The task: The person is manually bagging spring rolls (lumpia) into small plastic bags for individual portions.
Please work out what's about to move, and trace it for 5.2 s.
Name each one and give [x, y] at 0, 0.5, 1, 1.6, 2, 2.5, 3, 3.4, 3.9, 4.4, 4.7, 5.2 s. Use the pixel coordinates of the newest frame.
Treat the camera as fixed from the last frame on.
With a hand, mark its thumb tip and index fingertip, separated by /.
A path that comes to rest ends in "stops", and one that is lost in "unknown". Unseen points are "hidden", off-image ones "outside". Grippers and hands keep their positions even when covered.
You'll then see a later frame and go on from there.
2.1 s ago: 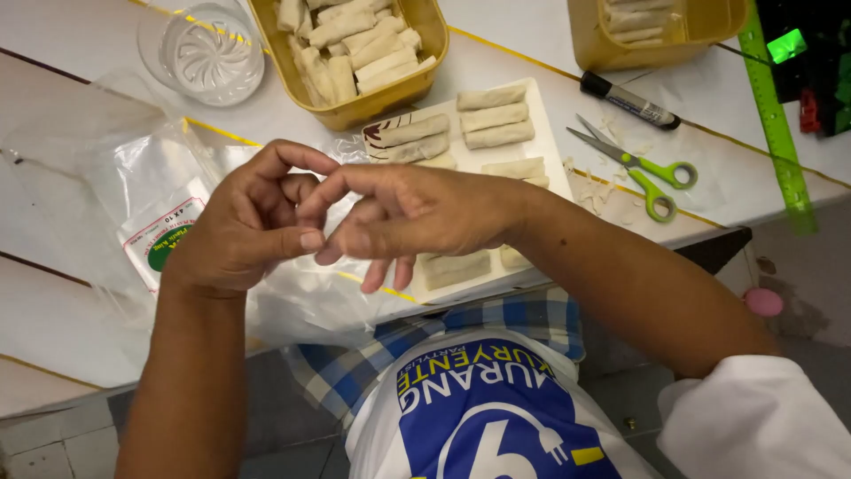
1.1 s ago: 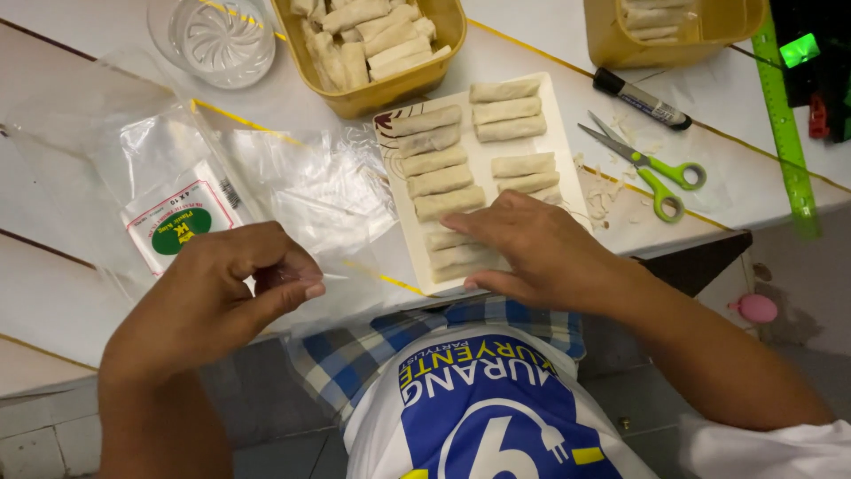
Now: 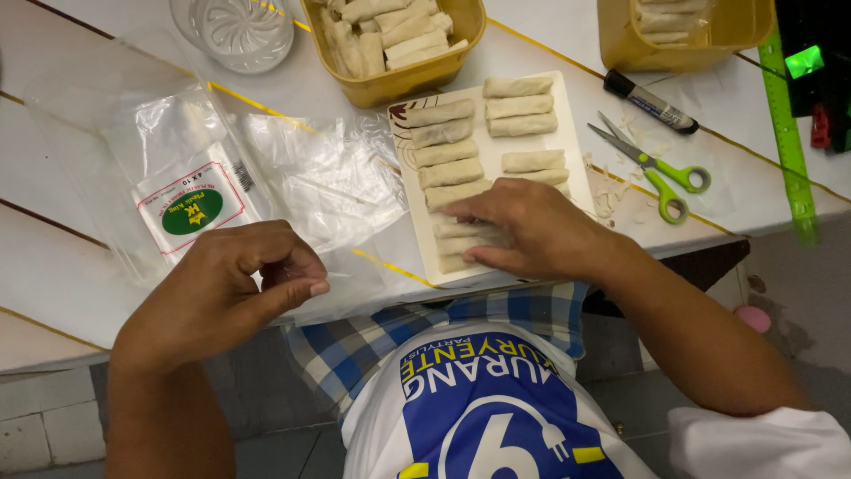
small clear plastic bag: [326, 319] [334, 319] [349, 314] [353, 317] [357, 321] [358, 327] [390, 340] [460, 375] [469, 352] [474, 362] [477, 367] [469, 356]
left hand: [321, 286]/[319, 290] [325, 286]/[321, 291] [331, 285]/[332, 289] [337, 292]/[336, 298] [340, 296]/[336, 301] [337, 300]/[336, 307] [377, 324]/[381, 330] [462, 380]/[457, 383] [464, 393]/[454, 392] [498, 429]/[469, 433] [499, 450]/[478, 447] [464, 378]/[459, 387]
right hand: [470, 258]/[447, 212] [473, 273]/[451, 225] [477, 262]/[461, 223] [474, 275]/[455, 211] [474, 271]/[463, 228] [478, 276]/[453, 209] [516, 288]/[508, 204] [484, 415]/[469, 352] [487, 398]/[480, 380] [477, 396]/[483, 395] [479, 398]/[486, 397] [483, 390]/[499, 383]

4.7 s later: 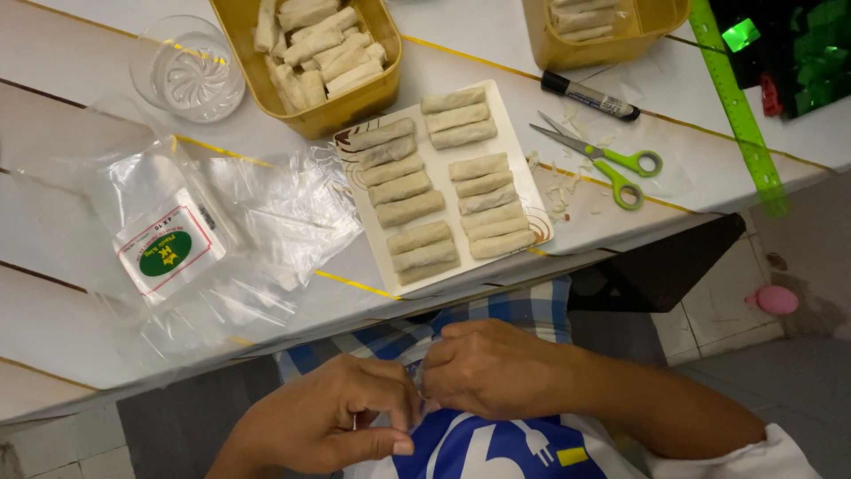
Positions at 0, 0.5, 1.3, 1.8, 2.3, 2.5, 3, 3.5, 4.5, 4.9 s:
small clear plastic bag: [414, 370] [415, 362] [419, 359] [400, 350] [409, 341] [412, 341] [418, 344] [418, 349] [428, 355] [429, 355]
left hand: [413, 447]/[404, 447] [406, 383]/[405, 393] [410, 384]/[412, 387] [385, 382]/[384, 388] [395, 372]/[396, 375] [396, 374]/[398, 374] [404, 376]/[405, 379] [404, 383]/[404, 385] [413, 391]/[411, 395] [414, 391]/[412, 396]
right hand: [426, 401]/[437, 400] [432, 394]/[451, 385] [457, 397]/[434, 374] [544, 209]/[539, 180] [544, 255]/[541, 202] [548, 261]/[545, 208] [507, 269]/[504, 236] [505, 259]/[502, 239] [509, 258]/[509, 243] [511, 257]/[514, 247]

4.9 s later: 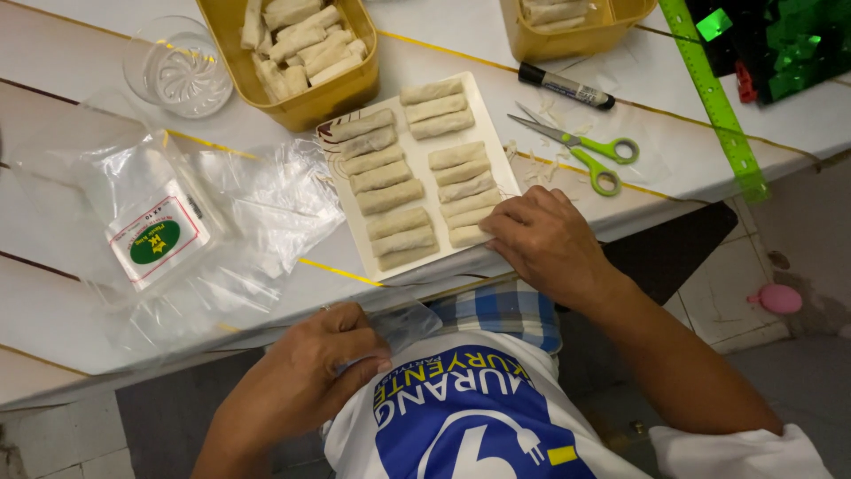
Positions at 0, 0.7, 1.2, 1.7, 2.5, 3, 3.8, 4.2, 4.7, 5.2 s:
small clear plastic bag: [403, 329] [403, 330] [410, 314] [428, 330] [420, 349] [423, 364] [425, 387] [419, 389] [407, 399] [396, 388]
pale spring roll: [471, 236] [471, 236] [476, 236] [413, 264] [420, 320] [426, 335] [421, 357] [413, 363] [415, 374] [409, 360]
left hand: [386, 362]/[386, 368] [387, 361]/[384, 371] [394, 351]/[394, 356] [410, 344]/[402, 355] [414, 348]/[394, 362] [396, 362]/[403, 366] [382, 376]/[392, 371] [384, 370]/[391, 359] [395, 374]/[402, 358] [404, 337]/[400, 322]
right hand: [488, 238]/[489, 228] [484, 249]/[485, 229] [484, 254]/[479, 229] [421, 280]/[408, 271] [435, 334]/[426, 329] [433, 346]/[426, 333] [438, 363]/[428, 351] [423, 376]/[416, 359] [422, 391]/[408, 364] [419, 377]/[409, 363]

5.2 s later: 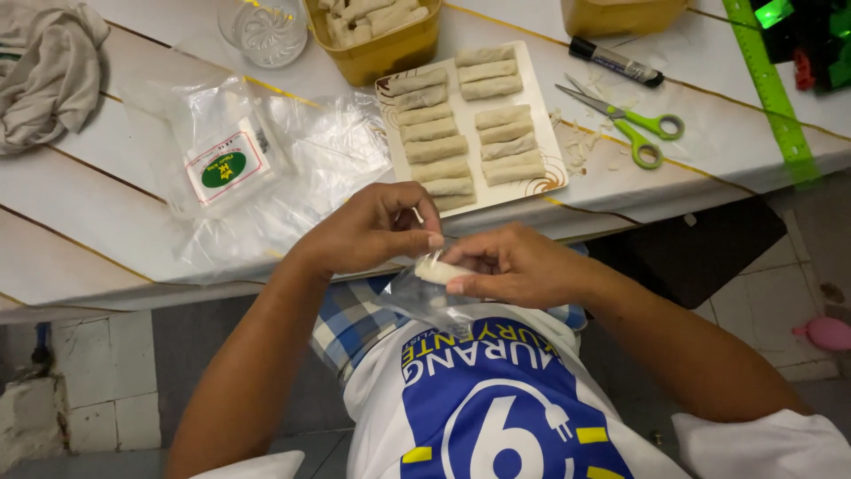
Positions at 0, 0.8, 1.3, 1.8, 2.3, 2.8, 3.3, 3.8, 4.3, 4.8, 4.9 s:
small clear plastic bag: [428, 295] [416, 292] [409, 278] [399, 283] [399, 284] [388, 299] [380, 309] [377, 316] [374, 322] [377, 325] [384, 324]
pale spring roll: [443, 273] [422, 274] [429, 230] [415, 225] [394, 244] [387, 246] [383, 261] [378, 285] [383, 281] [381, 288] [388, 280]
left hand: [441, 250]/[439, 238] [435, 239]/[427, 236] [387, 301]/[385, 239] [375, 341]/[388, 296] [322, 262]/[395, 225] [322, 277]/[392, 232] [273, 286]/[376, 227] [279, 288]/[374, 240] [277, 290]/[368, 242] [281, 299]/[376, 258] [292, 302]/[383, 273]
right hand: [451, 287]/[443, 276] [421, 284]/[419, 271] [442, 238]/[436, 221] [428, 218]/[422, 212] [401, 220]/[393, 221] [396, 223]/[389, 231] [385, 213]/[378, 233] [388, 236]/[401, 268] [393, 243]/[392, 267] [403, 270]/[414, 275] [398, 260]/[408, 268]

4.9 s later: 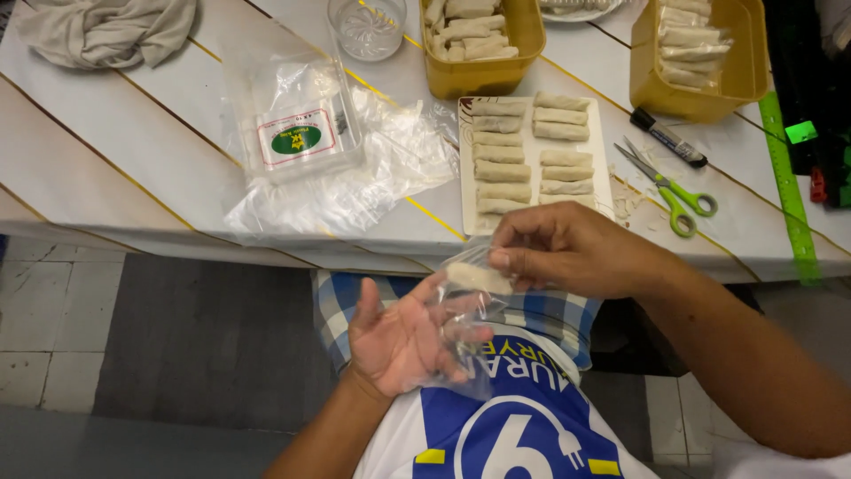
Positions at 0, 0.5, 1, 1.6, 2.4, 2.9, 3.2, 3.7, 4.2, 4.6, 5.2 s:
small clear plastic bag: [459, 319] [452, 291] [450, 299] [428, 324] [422, 312] [418, 306] [408, 304] [415, 294] [419, 296] [412, 309] [402, 308]
pale spring roll: [479, 278] [498, 254] [492, 258] [482, 270] [465, 272] [468, 272] [469, 267] [474, 264] [467, 271] [456, 279] [452, 285]
left hand: [367, 281]/[458, 273] [419, 306]/[434, 274] [436, 318]/[442, 310] [389, 330]/[385, 330] [348, 346]/[361, 351] [369, 336]/[403, 278] [327, 287]/[405, 249] [328, 274]/[429, 242] [329, 272]/[434, 238] [333, 273]/[431, 242] [341, 274]/[438, 249]
right hand: [496, 262]/[498, 271] [507, 230]/[504, 236] [505, 237]/[501, 244] [516, 246]/[521, 268] [514, 243]/[509, 267] [494, 282]/[495, 284] [492, 281]/[494, 283] [493, 277]/[495, 283] [496, 267]/[498, 281] [493, 272]/[493, 282] [483, 272]/[489, 289]

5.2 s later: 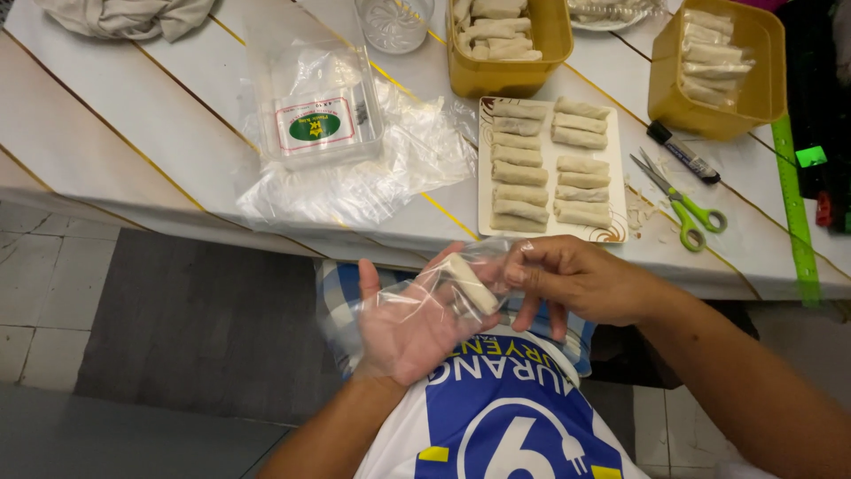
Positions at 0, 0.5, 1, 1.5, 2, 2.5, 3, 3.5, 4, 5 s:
small clear plastic bag: [419, 303] [412, 316] [403, 317] [396, 311] [404, 307] [410, 303] [416, 298] [418, 302] [427, 301] [444, 297]
pale spring roll: [471, 283] [462, 285] [450, 286] [438, 285] [433, 287] [441, 285] [445, 283] [444, 302] [453, 296] [461, 295]
left hand: [357, 266]/[456, 247] [375, 258]/[472, 256] [367, 253]/[470, 241] [366, 247]/[456, 229] [349, 259]/[450, 239] [353, 262]/[459, 240] [353, 264]/[451, 246] [353, 270]/[444, 270] [358, 263]/[451, 245] [357, 265]/[455, 246]
right hand: [505, 272]/[509, 290] [500, 273]/[482, 283] [482, 298]/[471, 287] [453, 281]/[446, 276] [472, 272]/[472, 268] [477, 277]/[468, 266] [492, 254]/[475, 235] [492, 245]/[468, 233] [513, 252]/[489, 233] [531, 257]/[519, 265]

